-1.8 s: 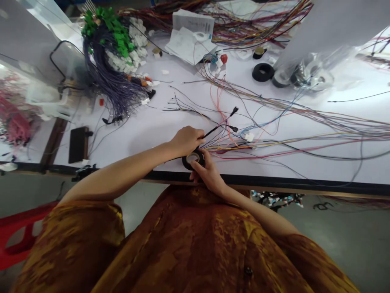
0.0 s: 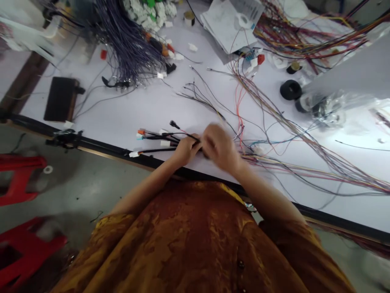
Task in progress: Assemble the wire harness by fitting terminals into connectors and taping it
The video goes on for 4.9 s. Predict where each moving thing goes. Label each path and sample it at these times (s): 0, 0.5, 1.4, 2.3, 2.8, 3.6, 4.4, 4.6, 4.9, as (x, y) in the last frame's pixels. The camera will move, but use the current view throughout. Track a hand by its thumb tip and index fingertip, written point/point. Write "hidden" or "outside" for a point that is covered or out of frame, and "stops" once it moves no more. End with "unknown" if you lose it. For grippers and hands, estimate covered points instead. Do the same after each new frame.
black tape roll: (207, 146) (186, 113) (157, 89) stops
multicolored wire harness: (235, 157) (217, 152) (226, 156) (225, 157) (224, 155) (227, 157) (234, 157) (233, 158) (230, 157)
left hand: (202, 143)/(203, 146) (203, 143)/(199, 147) (161, 130)/(158, 135) (188, 152)/(188, 146) (187, 151)/(188, 147) (187, 152)/(192, 139) (183, 144)/(188, 138) (184, 145)/(188, 136) (183, 152)/(187, 142)
right hand: (198, 139)/(198, 143) (184, 99)/(186, 103) (195, 146)/(195, 149) (246, 124)/(247, 118) (152, 122)/(145, 118) (186, 120)/(183, 115) (203, 152)/(202, 143) (209, 151)/(206, 150) (203, 153)/(202, 149)

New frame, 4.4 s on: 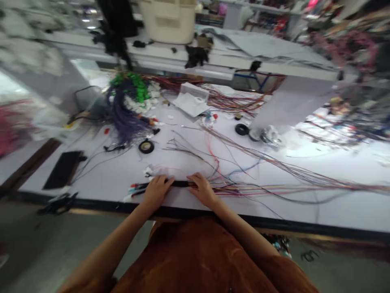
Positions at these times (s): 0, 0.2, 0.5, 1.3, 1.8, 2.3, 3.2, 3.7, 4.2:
multicolored wire harness: (216, 188) (216, 189) (213, 188) (206, 188) stops
thin dark wire with white connector: hidden hidden hidden hidden (144, 135) (153, 129) hidden hidden (188, 127)
left hand: (171, 186)/(175, 180) (172, 187)/(175, 178) (171, 193)/(174, 183) (131, 130)/(133, 132) (139, 142)/(142, 142) (137, 141)/(137, 143) (132, 141)/(127, 134) (135, 134)/(126, 130) (132, 143)/(128, 134)
right hand: (188, 189)/(186, 181) (193, 186)/(191, 186) (189, 190)/(187, 186) (174, 155)/(170, 155) (147, 137)/(147, 133) (154, 127)/(155, 122) unknown

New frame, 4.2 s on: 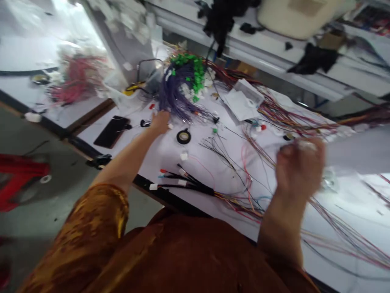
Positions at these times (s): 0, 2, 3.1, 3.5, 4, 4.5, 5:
thin dark wire with white connector: (256, 140) (218, 208) (214, 231) (224, 211) (222, 207) (227, 200) (217, 204)
left hand: (173, 127)/(172, 117) (161, 138)/(162, 141) (192, 205)/(189, 209) (216, 198)/(213, 200) (213, 196)/(211, 199) (222, 188)/(224, 188) (215, 203)/(220, 200)
right hand: (302, 138)/(304, 138) (231, 217)/(237, 214) (256, 271)/(256, 277) (247, 204)/(242, 202) (241, 191)/(238, 188) (236, 200)/(234, 195) (250, 193)/(245, 192)

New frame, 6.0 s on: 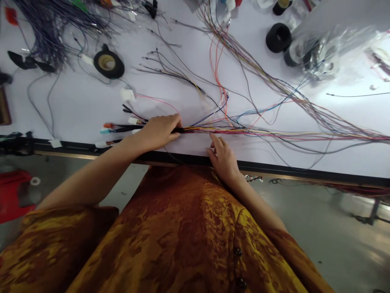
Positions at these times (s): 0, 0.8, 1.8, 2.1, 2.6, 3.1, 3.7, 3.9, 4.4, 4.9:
multicolored wire harness: (210, 130) (206, 130) (208, 128) (209, 125) (218, 121) (214, 121) (212, 125) (209, 125) (202, 127) (192, 117)
left hand: (178, 133)/(181, 127) (179, 132)/(184, 123) (179, 130)/(186, 125) (181, 128)/(187, 124) (188, 123)/(193, 119) (187, 128)/(193, 123) (186, 135)/(189, 133) (185, 136)/(191, 133) (181, 136)/(191, 132) (157, 77)/(161, 79)
right hand: (209, 148)/(208, 133) (202, 143)/(200, 139) (216, 134)/(212, 137) (216, 132)/(213, 134) (196, 138)/(193, 139) (176, 106)/(174, 100) (195, 112)/(197, 114) (180, 110)/(181, 113) (165, 92)/(172, 97) (178, 84)/(177, 92)

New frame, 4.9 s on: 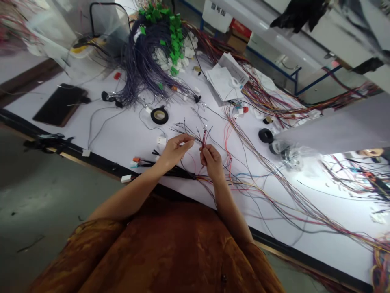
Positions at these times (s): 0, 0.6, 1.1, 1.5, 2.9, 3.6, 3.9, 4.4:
multicolored wire harness: (216, 181) (217, 180) (216, 179) (214, 177) (209, 172) stops
thin dark wire with white connector: hidden hidden (175, 140) (177, 144) (166, 144) (169, 149) (170, 153) (172, 157)
left hand: (195, 143)/(194, 142) (201, 136)/(196, 139) (181, 141)/(175, 146) (179, 142)/(177, 146) (168, 140)/(169, 138) (170, 143)/(169, 149) (171, 147)/(168, 154) (173, 152)/(170, 156)
right hand: (204, 148)/(200, 151) (203, 150)/(199, 151) (203, 153)/(202, 157) (201, 149)/(203, 147) (173, 152)/(174, 155) (176, 151)/(176, 155) (176, 153)/(177, 157) (175, 156)/(175, 163)

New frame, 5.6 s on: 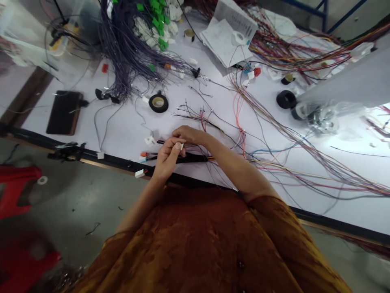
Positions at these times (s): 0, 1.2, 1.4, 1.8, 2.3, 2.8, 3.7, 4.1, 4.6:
multicolored wire harness: (229, 163) (231, 162) (229, 162) (230, 162) (231, 162) (236, 164) (233, 162) (233, 162) (239, 158)
thin dark wire with white connector: (181, 146) (189, 131) (189, 131) (189, 131) (189, 130) (188, 133) (189, 122) (186, 132) (189, 148)
left hand: (179, 143)/(184, 142) (164, 144)/(167, 144) (161, 134)/(167, 135) (155, 178)/(158, 176) (185, 124)/(182, 123) (180, 125)/(176, 129) (189, 122)/(191, 124) (185, 133)/(187, 134) (193, 148)/(193, 150)
right hand: (174, 143)/(175, 145) (205, 139)/(203, 141) (203, 140)/(203, 143) (204, 139)/(203, 142) (204, 140)/(201, 141) (204, 141)/(202, 142) (188, 128)/(186, 131) (198, 125)/(199, 130) (187, 130)/(189, 137)

